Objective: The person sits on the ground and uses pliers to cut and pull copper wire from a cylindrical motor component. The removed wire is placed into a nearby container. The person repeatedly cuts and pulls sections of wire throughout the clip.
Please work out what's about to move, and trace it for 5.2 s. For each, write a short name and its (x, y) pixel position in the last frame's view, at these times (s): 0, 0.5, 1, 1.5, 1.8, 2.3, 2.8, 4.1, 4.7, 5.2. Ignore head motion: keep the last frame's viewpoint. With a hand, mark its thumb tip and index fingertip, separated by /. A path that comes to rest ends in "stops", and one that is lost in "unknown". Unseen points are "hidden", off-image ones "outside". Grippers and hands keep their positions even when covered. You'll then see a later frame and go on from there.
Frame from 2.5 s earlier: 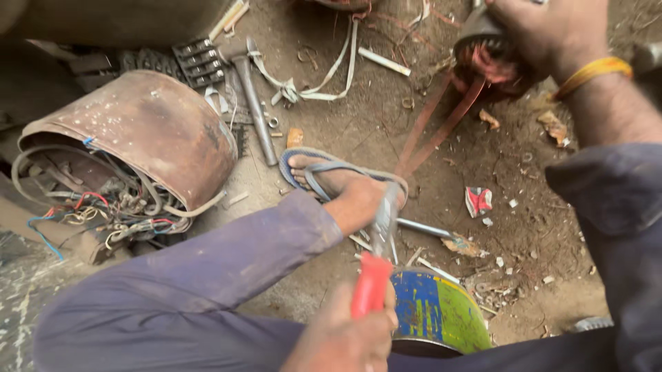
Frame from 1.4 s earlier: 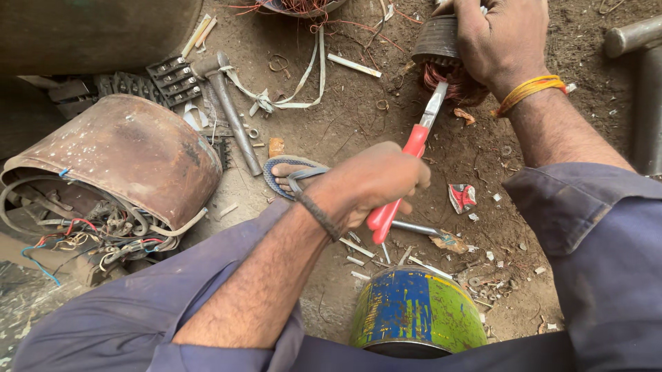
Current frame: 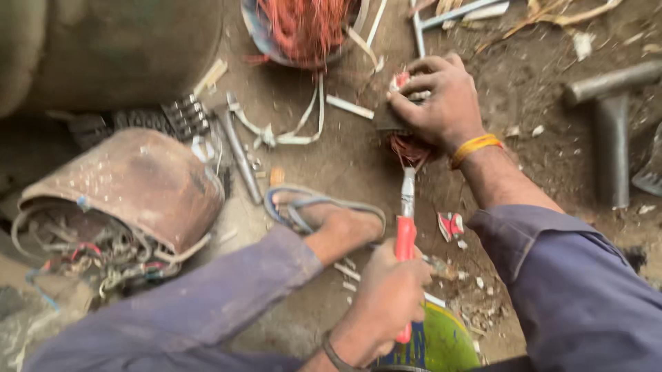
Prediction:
red-handled pliers: (407, 219) (429, 213) (415, 235) (277, 319) (272, 69) (389, 166) (389, 157) (396, 167) (310, 295) (369, 171)
cylindrical motor stator with copper windings: (405, 126) (403, 121) (404, 118) (411, 102) (409, 103) (402, 108) (399, 111) (396, 116) (402, 109) (401, 107)
thin bunch of copper wire: hidden hidden (397, 167) (264, 188) (273, 46) hidden hidden hidden hidden hidden
left hand: (422, 268)/(414, 261) (426, 262)/(415, 252) (412, 286)/(404, 276) (296, 333)/(299, 330) (298, 137)/(299, 139) (394, 210)/(386, 220) (385, 205)/(386, 217) (401, 223)/(399, 242) (334, 344)/(346, 326) (374, 212)/(372, 203)
right hand: (390, 98)/(397, 92) (378, 137)/(390, 103) (387, 124)/(397, 98) (396, 69)/(417, 56) (419, 48)/(417, 66) (411, 55)/(402, 68) (394, 73)/(406, 70) (394, 89)/(399, 75) (410, 65)/(411, 64) (416, 61)/(406, 68)

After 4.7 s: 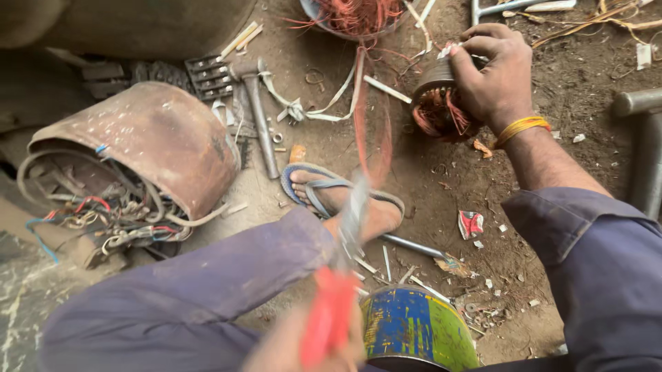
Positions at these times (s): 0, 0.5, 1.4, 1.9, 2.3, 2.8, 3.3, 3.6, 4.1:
red-handled pliers: (337, 275) (404, 155) (418, 146) (429, 142) (439, 226) (337, 110) (393, 154) (472, 197) (432, 146)
cylindrical motor stator with copper windings: (443, 98) (444, 96) (438, 98) (438, 103) (438, 95) (439, 95) (438, 100) (442, 99) (499, 103)
thick bunch of copper wire: hidden hidden hidden (454, 121) (443, 133) outside hidden hidden hidden
left hand: (369, 326)/(380, 310) (410, 199)/(406, 190) (404, 196)/(388, 212) (424, 186)/(412, 205) (437, 272)/(426, 288) (353, 180)/(350, 184) (408, 167)/(395, 163) (463, 128)/(459, 135) (487, 134)/(484, 141)
right hand: (461, 51)/(461, 52) (470, 48)/(456, 54) (466, 56)/(451, 58) (426, 78)/(449, 61) (421, 65)/(447, 47) (446, 50)/(455, 50) (452, 59)/(455, 62) (474, 60)/(473, 61) (528, 73)/(544, 86)

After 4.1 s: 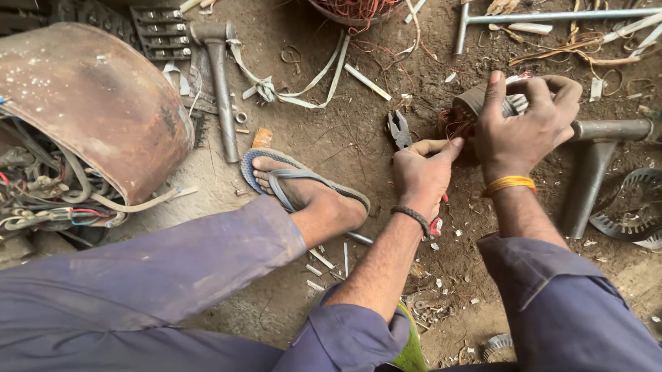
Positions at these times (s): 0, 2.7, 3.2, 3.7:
right hand: (501, 89)/(512, 104) (525, 76)/(517, 87) (505, 94)/(507, 99) (511, 95)/(518, 96)

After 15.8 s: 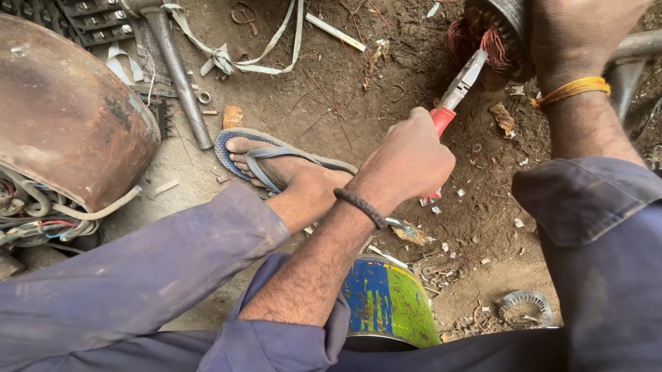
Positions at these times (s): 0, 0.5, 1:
red-handled pliers: (443, 112) (487, 143) (397, 292)
left hand: (430, 157)/(418, 134) (487, 193)/(458, 176) (413, 303)/(400, 285)

